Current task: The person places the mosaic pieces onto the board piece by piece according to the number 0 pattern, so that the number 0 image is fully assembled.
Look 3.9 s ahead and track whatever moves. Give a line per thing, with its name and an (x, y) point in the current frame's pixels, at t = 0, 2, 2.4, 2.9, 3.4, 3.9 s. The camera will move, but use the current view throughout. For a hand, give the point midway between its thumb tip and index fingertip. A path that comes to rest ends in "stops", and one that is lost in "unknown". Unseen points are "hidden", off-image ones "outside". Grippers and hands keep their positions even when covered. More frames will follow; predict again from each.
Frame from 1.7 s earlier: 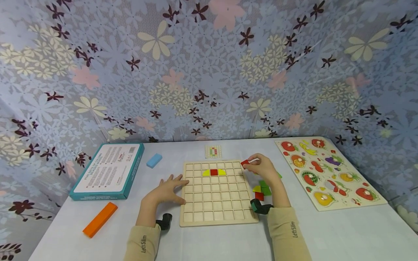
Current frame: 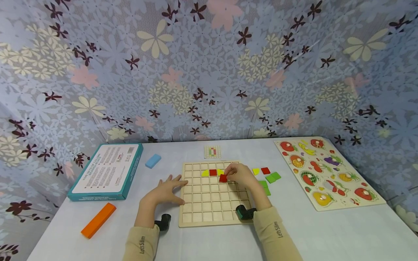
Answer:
right hand: (231, 175) (254, 168) (262, 166) (267, 170) (268, 170) (266, 167)

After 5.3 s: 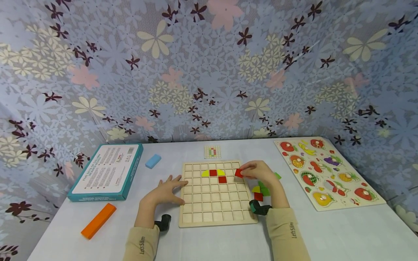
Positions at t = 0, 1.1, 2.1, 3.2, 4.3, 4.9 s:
red square tile: (239, 173) (225, 184) (223, 187) stops
right hand: (244, 170) (231, 180) (230, 183) (250, 176) (262, 194) (262, 194)

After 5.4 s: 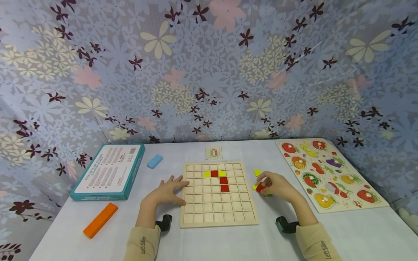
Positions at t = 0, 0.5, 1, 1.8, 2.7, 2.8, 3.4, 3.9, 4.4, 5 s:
red square tile: (260, 188) (256, 184) (249, 181) (234, 178) (226, 192) (226, 195) stops
right hand: (263, 186) (261, 181) (253, 178) (239, 176) (232, 190) (232, 191) (233, 193) (233, 191) (239, 184) (252, 179)

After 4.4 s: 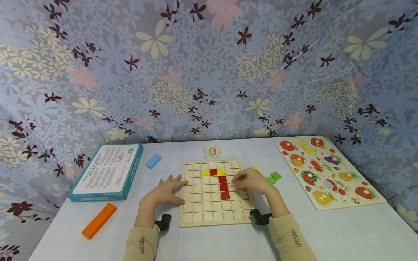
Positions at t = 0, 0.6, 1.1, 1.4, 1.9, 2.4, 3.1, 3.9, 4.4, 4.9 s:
yellow quarter-circle tile: (255, 187) (255, 187) (255, 187) (255, 185) (258, 175) (255, 172) (246, 182) (233, 191) (229, 197) (228, 203)
right hand: (238, 183) (250, 178) (257, 184) (259, 185) (259, 175) (256, 171) (250, 176) (238, 186) (236, 193) (236, 199)

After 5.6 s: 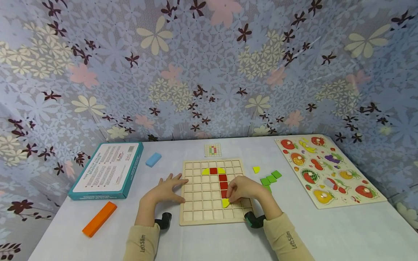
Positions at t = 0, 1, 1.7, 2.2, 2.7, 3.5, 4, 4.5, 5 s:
green square tile: (265, 181) (265, 181) (265, 181) (265, 181) (264, 181) (261, 178) (250, 173) (239, 176) (229, 183)
right hand: (234, 199) (238, 191) (253, 176) (262, 177) (266, 182) (263, 175) (255, 170) (245, 173) (234, 179)

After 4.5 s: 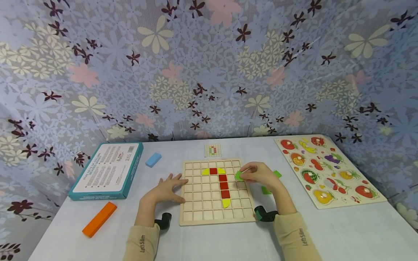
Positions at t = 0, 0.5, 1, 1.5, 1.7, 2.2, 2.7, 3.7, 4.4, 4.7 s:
green square tile: (239, 176) (229, 183) (219, 196) (217, 202) stops
right hand: (244, 173) (234, 179) (225, 192) (223, 199) (223, 198) (223, 199) (225, 194) (246, 176) (256, 172) (258, 173)

